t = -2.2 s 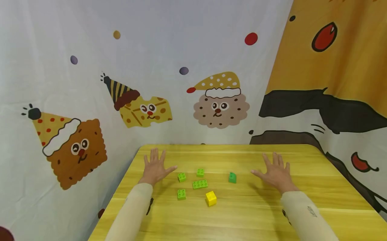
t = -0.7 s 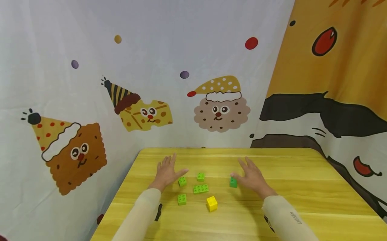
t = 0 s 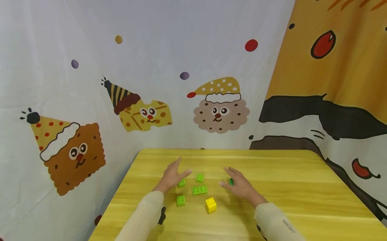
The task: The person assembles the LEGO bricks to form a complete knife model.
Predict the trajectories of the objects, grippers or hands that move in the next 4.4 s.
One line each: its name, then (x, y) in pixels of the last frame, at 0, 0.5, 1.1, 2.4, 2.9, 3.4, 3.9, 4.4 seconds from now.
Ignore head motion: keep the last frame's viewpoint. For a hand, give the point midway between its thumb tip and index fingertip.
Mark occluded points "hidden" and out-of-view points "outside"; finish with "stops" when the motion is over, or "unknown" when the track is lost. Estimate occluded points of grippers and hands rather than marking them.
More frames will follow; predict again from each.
yellow square brick: (210, 205) (210, 205) (210, 205) (214, 202) (219, 196) stops
left hand: (186, 164) (189, 165) (194, 171) (198, 181) (198, 184) (200, 188) (200, 190) (199, 192)
right hand: (224, 175) (218, 181) (216, 190) (215, 203) (221, 198) stops

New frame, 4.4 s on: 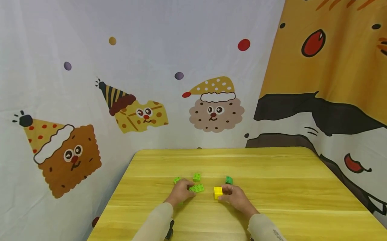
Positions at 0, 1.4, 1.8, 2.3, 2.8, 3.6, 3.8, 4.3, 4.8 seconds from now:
long lime green brick: (197, 189) (207, 178) (210, 181) (215, 187) (218, 189) stops
left hand: (196, 191) (206, 180) (209, 183) (214, 188) (217, 191) stops

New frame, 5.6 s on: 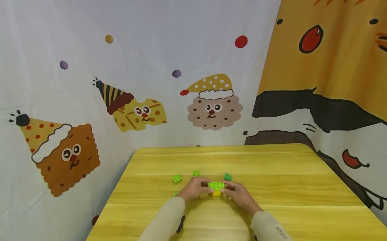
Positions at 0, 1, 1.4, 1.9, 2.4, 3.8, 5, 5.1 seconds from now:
left hand: (215, 188) (215, 188) (212, 185) (200, 177) (186, 178) (178, 198) (177, 195) (177, 194)

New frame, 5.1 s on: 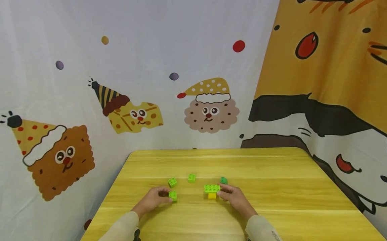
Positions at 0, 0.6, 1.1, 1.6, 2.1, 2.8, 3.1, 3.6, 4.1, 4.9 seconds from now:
small lime green square brick: (173, 196) (178, 190) (183, 184) (191, 180) (200, 180) (209, 180) (212, 182) (212, 184) stops
left hand: (173, 198) (178, 192) (184, 186) (191, 182) (200, 182) (210, 182) (212, 184) (213, 186) stops

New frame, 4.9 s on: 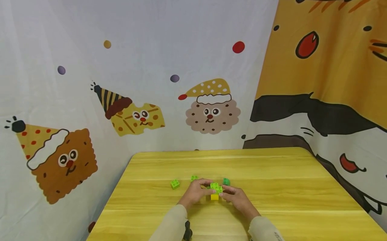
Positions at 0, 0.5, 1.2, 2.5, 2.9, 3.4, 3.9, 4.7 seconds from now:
left hand: (217, 187) (217, 188) (216, 188) (214, 187) (210, 184) (204, 178) (194, 173) (177, 174)

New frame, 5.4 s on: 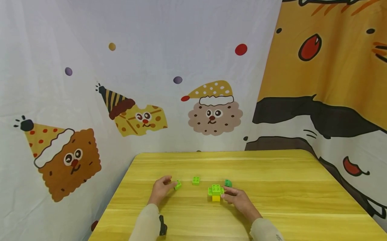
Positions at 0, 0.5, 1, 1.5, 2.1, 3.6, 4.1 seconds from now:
small lime green square brick: (177, 185) (177, 183) (177, 183) (177, 184) (177, 184) (186, 171) (192, 169)
left hand: (175, 181) (176, 184) (177, 185) (177, 186) (176, 186) (187, 173) (192, 171)

